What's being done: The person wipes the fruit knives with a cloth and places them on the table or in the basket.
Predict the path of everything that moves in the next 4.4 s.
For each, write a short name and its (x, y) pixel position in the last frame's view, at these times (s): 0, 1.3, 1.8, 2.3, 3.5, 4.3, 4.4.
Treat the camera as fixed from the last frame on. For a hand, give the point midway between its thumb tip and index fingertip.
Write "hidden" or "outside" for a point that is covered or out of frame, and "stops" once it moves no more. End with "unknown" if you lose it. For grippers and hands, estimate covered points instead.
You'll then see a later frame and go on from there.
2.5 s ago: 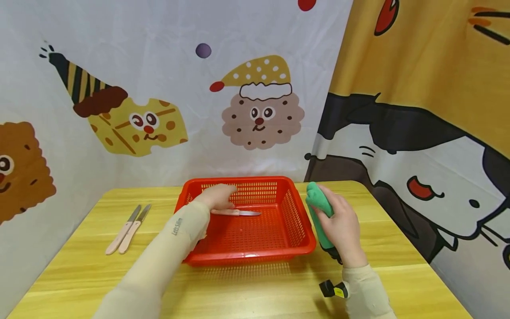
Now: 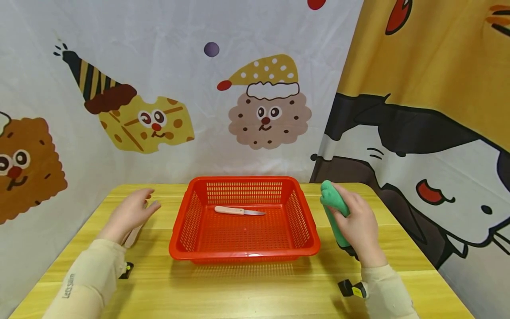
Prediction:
fruit knife with pale pink handle: hidden (133, 223) (133, 222) (130, 221) (149, 182) (185, 169) (187, 169)
left hand: (158, 198) (128, 219) (128, 221) (125, 228) (142, 190) (182, 176) (186, 176)

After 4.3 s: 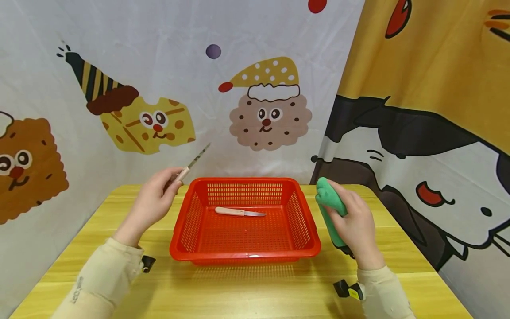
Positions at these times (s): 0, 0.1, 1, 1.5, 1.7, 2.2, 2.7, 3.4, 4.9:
green cloth: (330, 206) (330, 206) (309, 193) (287, 196) (280, 199) (266, 202) (261, 199) (269, 186) (286, 184)
fruit knife with pale pink handle: (186, 170) (188, 169) (228, 172) (239, 179) (243, 183) (247, 186) (247, 189) (249, 190) (250, 193)
left hand: (184, 177) (188, 177) (228, 180) (239, 188) (242, 193) (246, 196) (248, 197) stops
right hand: (329, 195) (327, 194) (308, 180) (286, 186) (279, 190) (265, 194) (262, 194) (271, 183) (288, 177)

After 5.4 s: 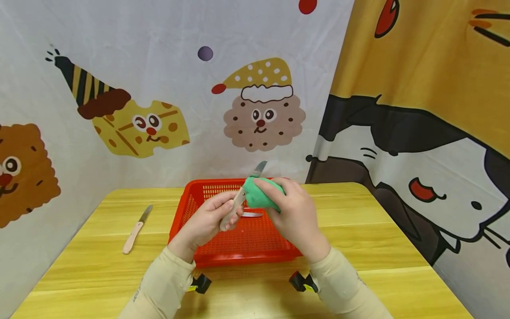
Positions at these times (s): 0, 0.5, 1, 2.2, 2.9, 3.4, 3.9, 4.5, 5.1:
green cloth: (260, 195) (256, 198) (259, 192) (282, 183) (287, 187) (266, 196) (257, 202) (261, 197) (277, 189)
fruit knife with pale pink handle: (242, 194) (240, 196) (242, 195) (247, 198) (245, 197) (245, 197) (242, 201) (244, 201) (247, 203)
right hand: (261, 191) (255, 195) (261, 189) (282, 176) (288, 180) (267, 193) (258, 200) (261, 195) (278, 183)

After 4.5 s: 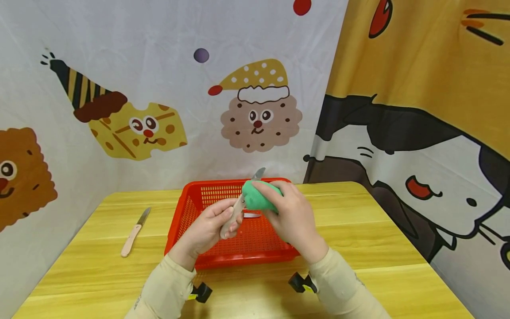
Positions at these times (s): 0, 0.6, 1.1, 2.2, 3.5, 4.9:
green cloth: (258, 198) (274, 189) (284, 187) (310, 196) (307, 201) (257, 210)
fruit knife with pale pink handle: (241, 201) (244, 204) (246, 205) (241, 201) (238, 192) (242, 194)
left hand: (242, 208) (245, 211) (245, 213) (241, 208) (232, 197) (237, 198)
right hand: (258, 195) (275, 183) (284, 180) (309, 183) (306, 189) (255, 203)

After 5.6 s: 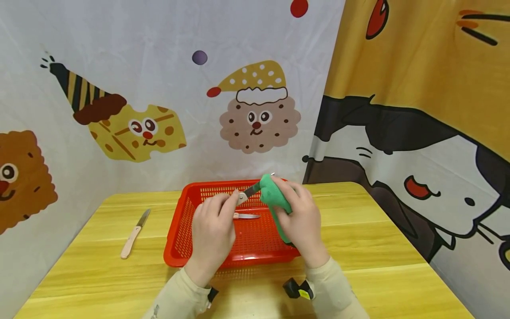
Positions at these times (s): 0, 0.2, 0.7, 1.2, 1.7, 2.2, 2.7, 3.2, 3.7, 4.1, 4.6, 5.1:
green cloth: (274, 200) (280, 198) (286, 197) (261, 209) (255, 211) (264, 206) (274, 201) (281, 200) (286, 199) (272, 204) (253, 214) (257, 212)
right hand: (274, 191) (279, 188) (285, 186) (259, 201) (253, 204) (263, 198) (274, 193) (280, 190) (285, 189) (273, 197) (251, 208) (255, 206)

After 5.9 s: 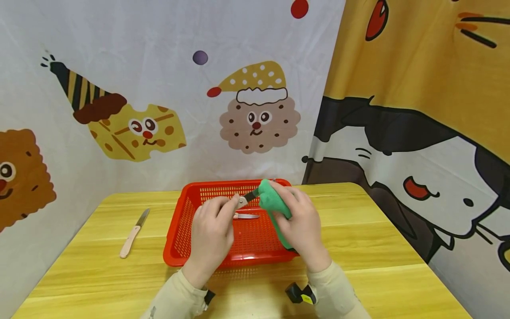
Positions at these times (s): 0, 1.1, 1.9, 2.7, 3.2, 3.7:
green cloth: (273, 205) (288, 201) (315, 202) (327, 206) stops
fruit knife with pale pink handle: (241, 201) (242, 203) (238, 205) (233, 209) (237, 206) (240, 196)
left hand: (237, 203) (238, 206) (232, 209) (228, 214) (232, 211) (234, 200)
right hand: (273, 196) (287, 191) (316, 188) (327, 192) stops

